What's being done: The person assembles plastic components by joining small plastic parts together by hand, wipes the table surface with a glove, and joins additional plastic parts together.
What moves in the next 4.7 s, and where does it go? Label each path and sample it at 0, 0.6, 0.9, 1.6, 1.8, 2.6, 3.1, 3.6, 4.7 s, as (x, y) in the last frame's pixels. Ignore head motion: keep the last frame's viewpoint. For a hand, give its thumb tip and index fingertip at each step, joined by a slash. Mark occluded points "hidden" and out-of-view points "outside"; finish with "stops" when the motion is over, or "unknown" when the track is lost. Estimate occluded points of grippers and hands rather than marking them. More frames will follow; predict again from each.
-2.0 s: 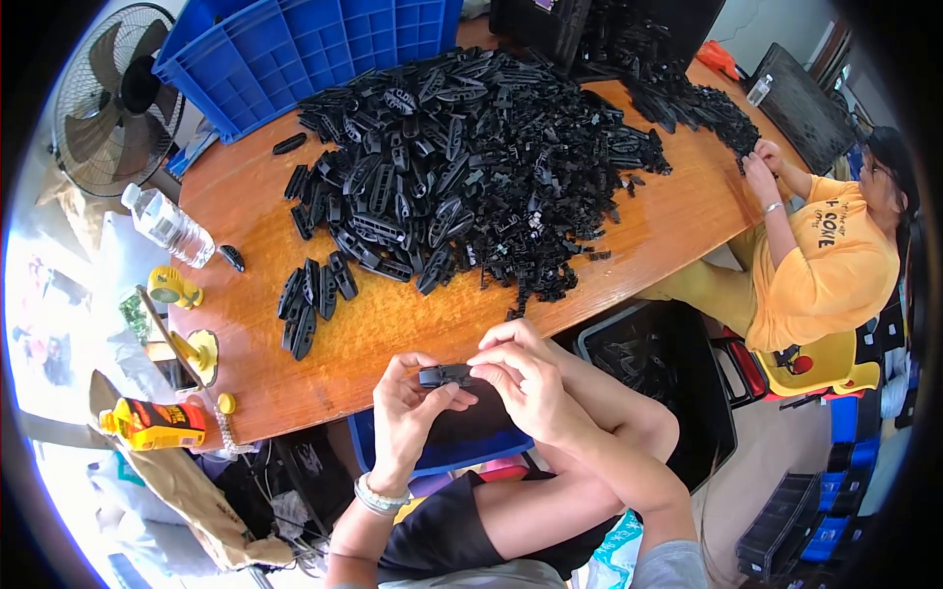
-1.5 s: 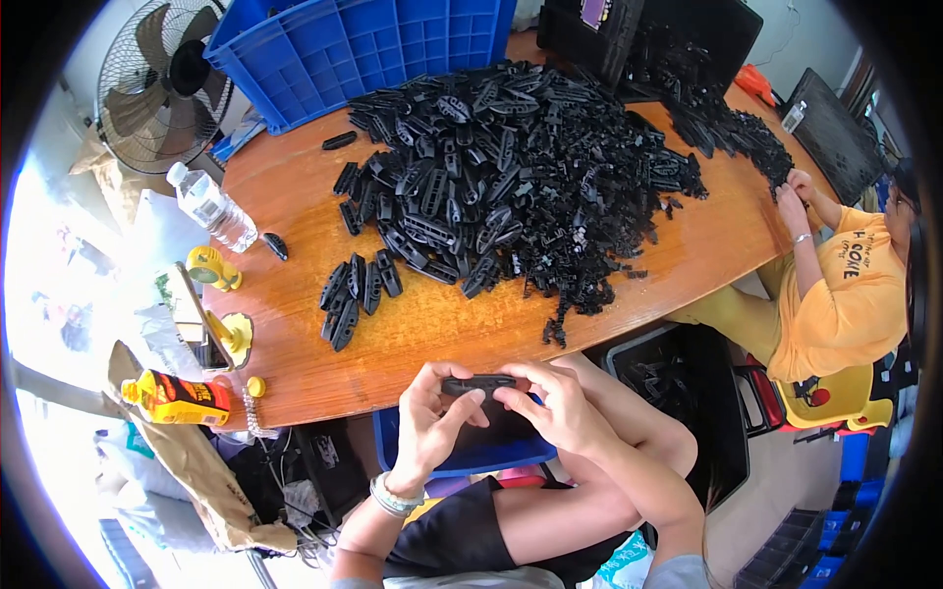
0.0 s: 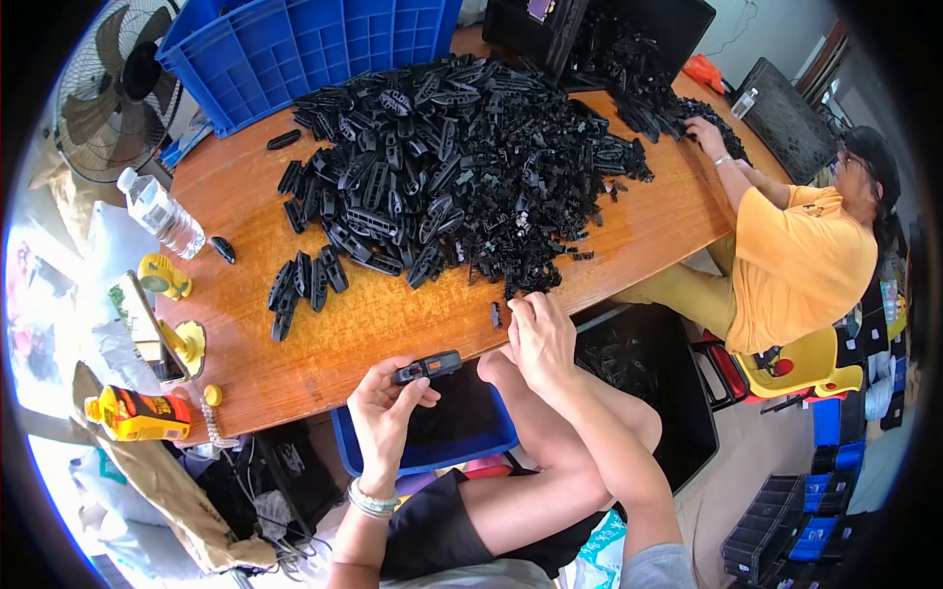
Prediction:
black plastic housing: (427, 367) (439, 377) (439, 382) (410, 383) (416, 381) hidden hidden hidden hidden
black plastic housing: (283, 315) (283, 315) (283, 315) (283, 315) (283, 315) (274, 326) (410, 363) (402, 391) hidden
small black plastic insert: (497, 315) (497, 315) (497, 315) (497, 315) (497, 315) (495, 314) (424, 368) hidden hidden
left hand: (421, 380)/(410, 359) (437, 392)/(424, 375) (435, 394)/(422, 374) (418, 392)/(392, 378) (412, 392)/(389, 386) (275, 338)/(263, 342) (419, 399)/(398, 385) (420, 403)/(392, 386) (306, 306)/(296, 302)
right hand: (518, 317)/(513, 301) (486, 359)/(480, 348) (460, 363)/(454, 351) (440, 388)/(440, 367) (434, 398)/(439, 371) (502, 322)/(508, 316) (434, 373)/(427, 363) (433, 384)/(438, 376) (440, 280)/(435, 277)

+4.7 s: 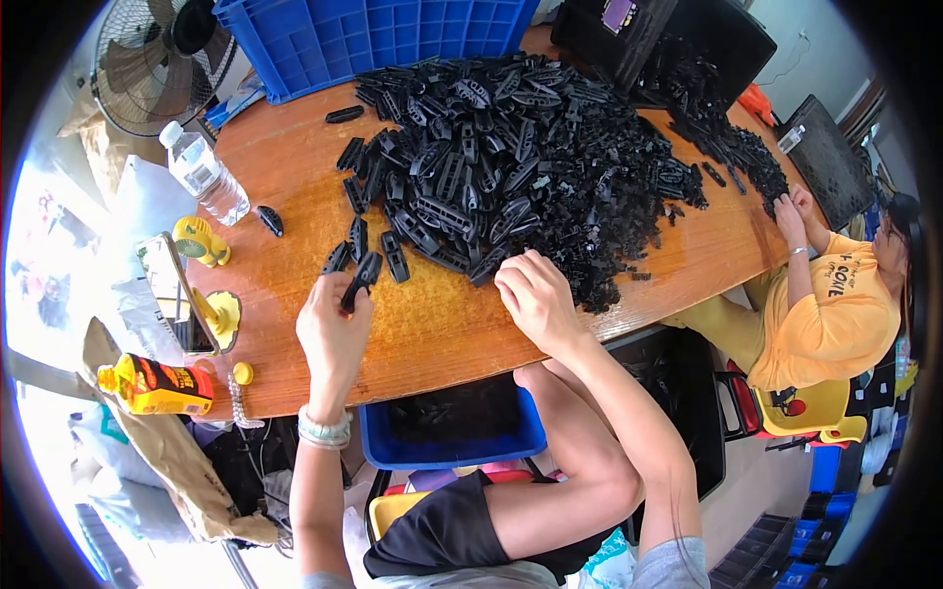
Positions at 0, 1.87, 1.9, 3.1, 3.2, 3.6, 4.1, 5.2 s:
black plastic housing: (361, 280) (449, 379) (450, 378) (455, 396) (465, 421) hidden hidden hidden
black plastic housing: (336, 261) (336, 261) (336, 261) (336, 261) (336, 261) (320, 258) (430, 347) (467, 381)
left hand: (359, 291)/(349, 286) (470, 397)/(430, 383) (472, 397)/(431, 384) (450, 402)/(455, 377) (407, 366)/(403, 337) (326, 271)/(309, 265) (437, 360)/(426, 340) (471, 393)/(463, 376)
right hand: (503, 282)/(500, 279) (489, 380)/(485, 362) (489, 381)/(485, 363) (477, 403)/(469, 382) (487, 399)/(477, 383) (530, 266)/(531, 256) (524, 274)/(527, 266) (490, 386)/(487, 349)

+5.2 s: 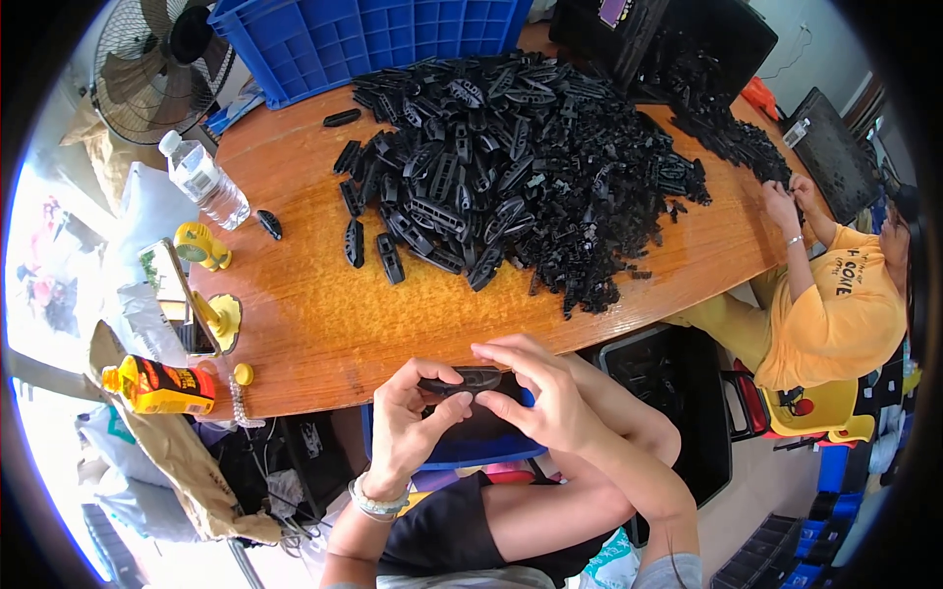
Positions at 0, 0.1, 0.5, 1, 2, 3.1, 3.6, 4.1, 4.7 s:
black plastic housing: (461, 381) (462, 386) (463, 427) hidden hidden hidden hidden hidden hidden
black plastic housing: (270, 224) (270, 224) (261, 224) (335, 245) (496, 375) hidden hidden hidden hidden
black plastic housing: (389, 258) (389, 258) (389, 258) (389, 258) (389, 258) (389, 258) (374, 254) (477, 369) (481, 376)
left hand: (465, 394)/(457, 376) (461, 399)/(453, 381) (277, 214)/(252, 202) (324, 239)/(328, 229) (496, 387)/(482, 351) (408, 282)/(379, 277) (371, 262)/(354, 259) (484, 383)/(475, 357) (476, 386)/(466, 366)
right hand: (483, 387)/(480, 350) (479, 401)/(472, 366) (494, 403)/(493, 388) (558, 279)/(568, 266) (502, 366)/(500, 364) (510, 360)/(512, 350) (527, 299)/(534, 292) (502, 368)/(500, 357) (491, 386)/(493, 362)

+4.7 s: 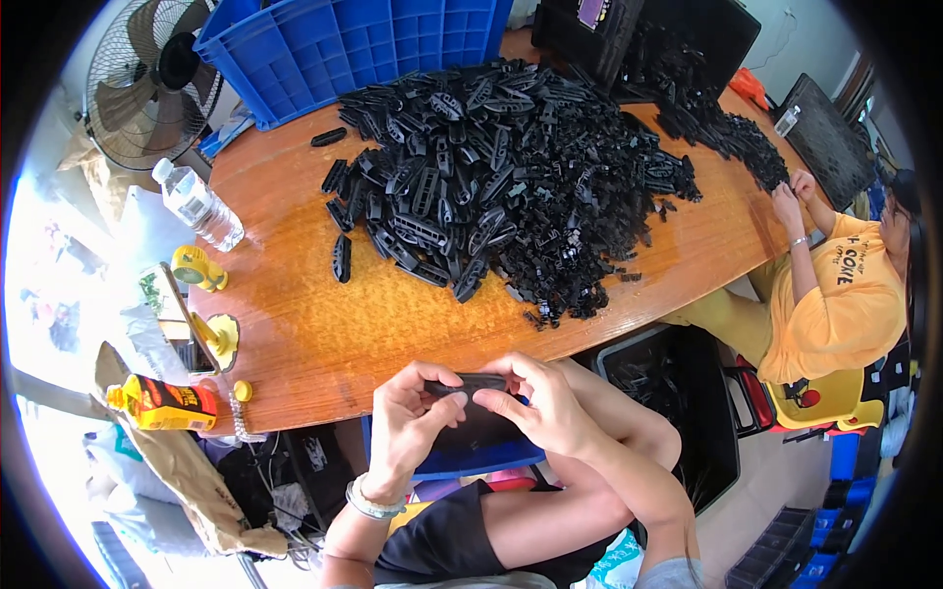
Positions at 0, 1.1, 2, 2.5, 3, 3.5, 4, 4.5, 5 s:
black plastic housing: (342, 258) (457, 372) (465, 385) (489, 417) hidden hidden hidden hidden hidden
black plastic housing: (470, 280) (470, 280) (470, 280) (470, 280) (464, 287) (480, 366) (470, 379) (480, 394) hidden
left hand: (463, 396)/(452, 376) (465, 389)/(450, 370) (469, 398)/(456, 383) (458, 354)/(434, 326) (462, 303)/(444, 293) (471, 376)/(456, 349) (478, 388)/(448, 366) (463, 371)/(449, 340) (425, 295)/(422, 274)
right hand: (478, 395)/(479, 372) (507, 378)/(506, 360) (495, 399)/(487, 385) (489, 413)/(487, 395) (512, 307)/(512, 299) (496, 357)/(488, 346) (494, 366)/(492, 364) (493, 394)/(491, 374) (505, 286)/(504, 280)

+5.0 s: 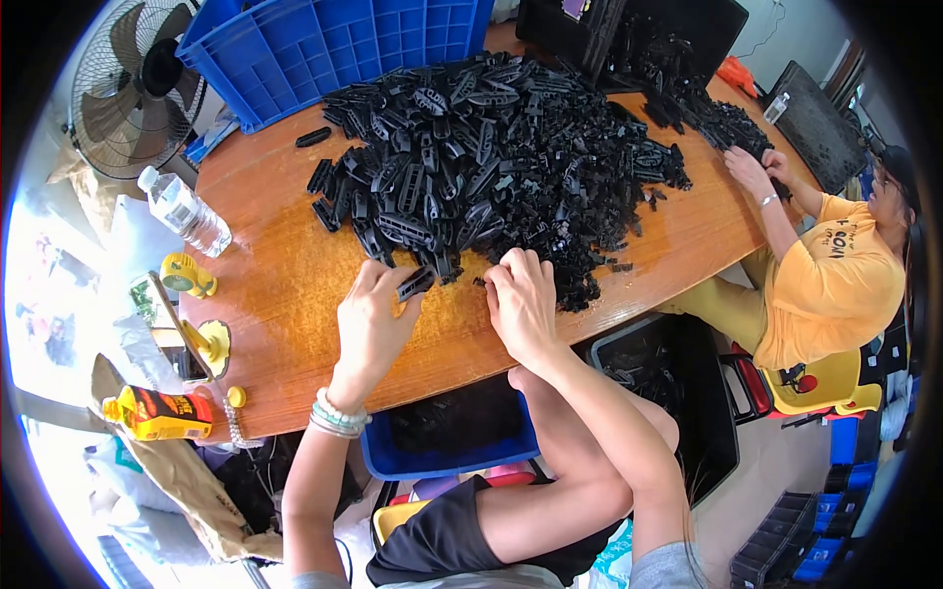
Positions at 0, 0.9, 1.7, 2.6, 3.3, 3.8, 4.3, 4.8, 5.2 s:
black plastic housing: (414, 284) (434, 364) (465, 378) (456, 387) hidden hidden hidden hidden hidden
black plastic housing: (373, 244) (373, 244) (373, 244) (373, 244) (395, 320) (444, 377) (452, 385) (460, 382) (454, 400)
small black plastic insert: hidden hidden hidden hidden (494, 317) (465, 373) hidden hidden hidden
left hand: (412, 295)/(407, 274) (436, 373)/(421, 354) (474, 387)/(466, 361) (453, 397)/(451, 377) (384, 340)/(370, 325) (454, 394)/(442, 371) (461, 395)/(444, 371) (462, 397)/(444, 381) (391, 252)/(393, 221)
right hand: (493, 283)/(491, 276) (470, 294)/(468, 282) (480, 358)/(474, 350) (478, 394)/(472, 370) (507, 328)/(509, 322) (488, 380)/(480, 370) (485, 383)/(480, 372) (481, 398)/(473, 369) (506, 292)/(506, 284)

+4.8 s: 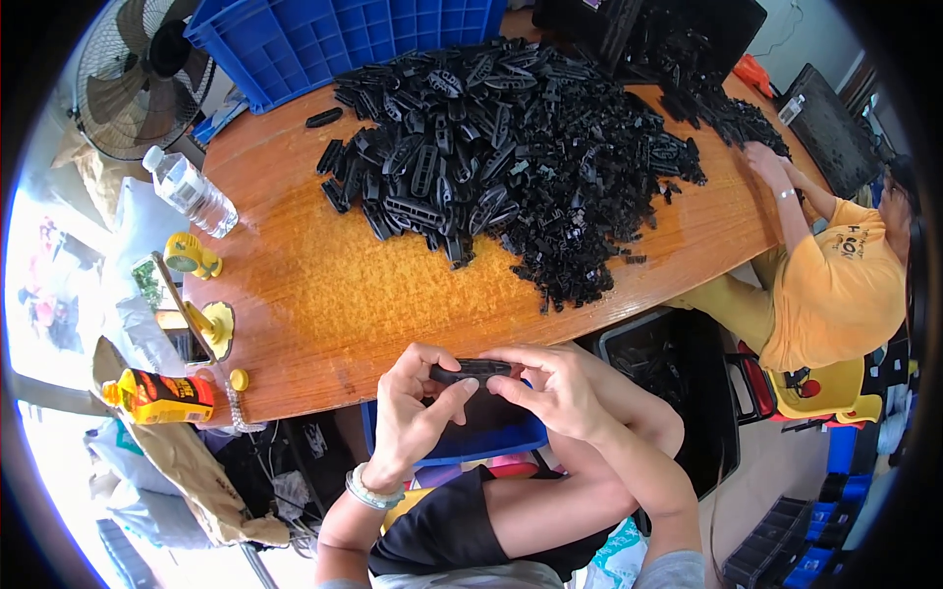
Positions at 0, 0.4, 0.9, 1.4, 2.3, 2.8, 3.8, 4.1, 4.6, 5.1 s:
black plastic housing: (470, 370) (463, 388) hidden hidden hidden hidden hidden hidden hidden hidden
black plastic housing: (414, 212) (418, 210) (409, 249) (457, 341) (465, 366) (477, 365) hidden hidden hidden hidden
black plastic housing: hidden hidden hidden hidden hidden hidden (414, 301) (393, 319) (419, 341) (431, 348)
small black plastic insert: hidden hidden hidden (510, 320) (483, 357) hidden hidden hidden hidden hidden
left hand: (472, 385)/(454, 368) (402, 232)/(406, 200) (408, 263)/(402, 244) (458, 355)/(451, 326) (476, 382)/(470, 348) (473, 385)/(474, 352) (406, 304)/(392, 303) (382, 329)/(374, 318) (406, 355)/(397, 341) (422, 364)/(411, 349)
right hand: (492, 387)/(484, 356) (521, 278)/(521, 270) (513, 275)/(511, 263) (527, 326)/(518, 309) (504, 363)/(499, 345) (495, 375)/(495, 350) (515, 278)/(518, 268) (512, 294)/(513, 277) (501, 301)/(503, 282) (511, 280)/(514, 277)

